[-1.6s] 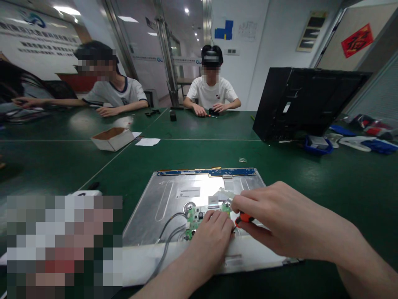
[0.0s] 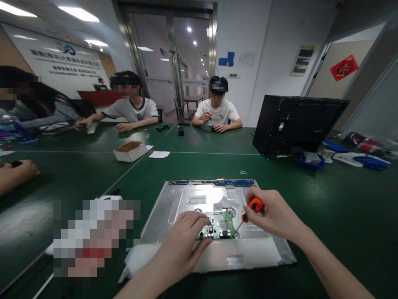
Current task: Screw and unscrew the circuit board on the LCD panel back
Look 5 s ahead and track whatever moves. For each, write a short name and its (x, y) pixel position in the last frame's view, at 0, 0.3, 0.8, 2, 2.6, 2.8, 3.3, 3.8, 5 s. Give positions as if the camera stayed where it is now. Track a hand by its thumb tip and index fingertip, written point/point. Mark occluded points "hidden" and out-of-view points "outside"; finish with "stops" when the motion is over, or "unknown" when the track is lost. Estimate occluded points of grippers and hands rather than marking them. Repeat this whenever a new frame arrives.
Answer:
orange-handled screwdriver: (251, 210) (249, 212) (253, 212) (243, 214) (242, 213) (242, 212) (245, 210) (262, 196) (291, 235)
silver LCD panel: (214, 222) (214, 222) (214, 222) (214, 222) (214, 222) (214, 222) (214, 222) (214, 222) (235, 227)
green circuit board: (215, 226) (215, 226) (215, 226) (215, 226) (215, 226) (215, 226) (215, 226) (215, 226) (245, 232)
left hand: (206, 238)/(213, 229) (231, 238)/(233, 232) (232, 235)/(234, 238) (232, 234)/(235, 234) (232, 234)/(236, 232) (232, 233)/(235, 233) (231, 236)/(235, 233) (223, 212)/(222, 207) (178, 271)/(185, 235)
right hand: (244, 209)/(248, 209) (245, 211)/(249, 212) (248, 210)/(251, 211) (245, 218)/(241, 216) (241, 219)/(241, 214) (242, 215)/(241, 212) (242, 215)/(243, 211) (249, 201)/(256, 196) (283, 227)/(286, 237)

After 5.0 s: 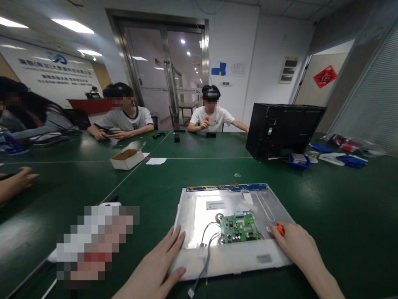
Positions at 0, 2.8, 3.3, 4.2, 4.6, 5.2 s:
orange-handled screwdriver: (280, 229) (304, 195) (300, 195) (319, 211) (305, 206) (291, 206)
silver LCD panel: (230, 226) (296, 203) (302, 201) (303, 200) (304, 198) (314, 197)
green circuit board: (239, 229) (302, 207) (307, 206) (311, 202) (312, 201) (324, 200)
left hand: (178, 270)/(184, 236) (282, 248)/(268, 212) (292, 245)/(277, 210) (295, 245)/(275, 212) (293, 239)/(270, 207) (284, 232)/(272, 216)
right hand: (273, 222)/(276, 231) (291, 195)/(294, 197) (293, 194)/(292, 197) (307, 212)/(306, 212) (296, 205)/(294, 206) (284, 203)/(288, 206)

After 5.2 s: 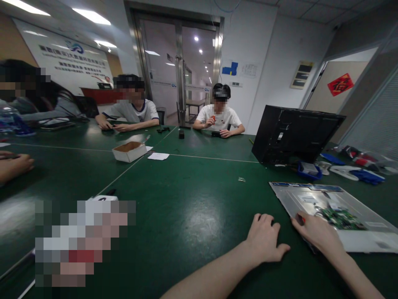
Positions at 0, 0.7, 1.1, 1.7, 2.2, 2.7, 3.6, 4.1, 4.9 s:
orange-handled screwdriver: (301, 220) (300, 231) (300, 238) (212, 277) (266, 233) (267, 243) (249, 224) (249, 223) hidden
silver LCD panel: (330, 213) (353, 212) (321, 222) (250, 240) (226, 242) (212, 238) stops
green circuit board: (341, 218) (367, 217) (334, 227) (261, 248) (235, 252) (218, 247) stops
left hand: (293, 250)/(279, 229) (262, 282)/(263, 253) (253, 270)/(255, 247) (228, 212)/(231, 210) (202, 226)/(211, 216) (191, 216)/(197, 214) (179, 261)/(183, 263) (180, 263)/(186, 270) (191, 238)/(193, 244)
right hand: (293, 216)/(297, 219) (323, 215)/(322, 222) (289, 236)/(282, 227) outside/(205, 282) (255, 240)/(246, 227) (259, 246)/(251, 229) (245, 228)/(242, 231) (247, 223)/(242, 226) (248, 223)/(242, 226)

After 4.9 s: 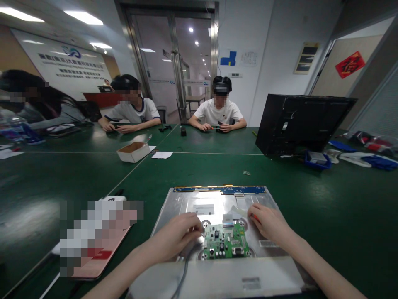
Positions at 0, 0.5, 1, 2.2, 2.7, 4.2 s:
left hand: (198, 233)/(200, 239) (209, 211)/(210, 215) (208, 214)/(209, 216) (208, 216)/(209, 208) stops
right hand: (254, 216)/(249, 219) (255, 217)/(249, 218) (244, 211)/(238, 213) (219, 259)/(216, 232) (221, 251)/(215, 241) (226, 252)/(223, 240)

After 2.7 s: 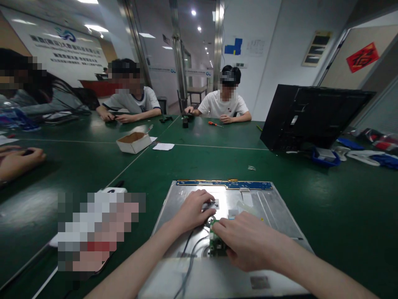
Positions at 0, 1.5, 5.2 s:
left hand: (213, 211)/(214, 204) (212, 209)/(213, 205) (212, 218)/(215, 220)
right hand: (229, 248)/(222, 238) (233, 249)/(229, 236) (244, 185)/(238, 182)

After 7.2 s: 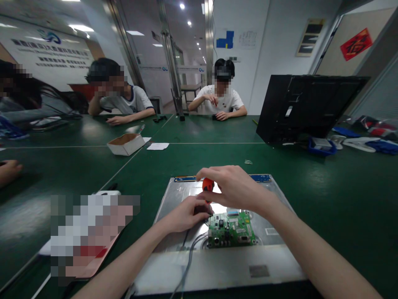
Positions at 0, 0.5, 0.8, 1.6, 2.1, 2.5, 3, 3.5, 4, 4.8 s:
right hand: (198, 196)/(200, 186) (210, 199)/(208, 195) (206, 199)/(209, 192) (211, 198)/(207, 192) (210, 197)/(209, 191) (212, 196)/(207, 192) (214, 198)/(208, 191) (212, 198)/(208, 191) stops

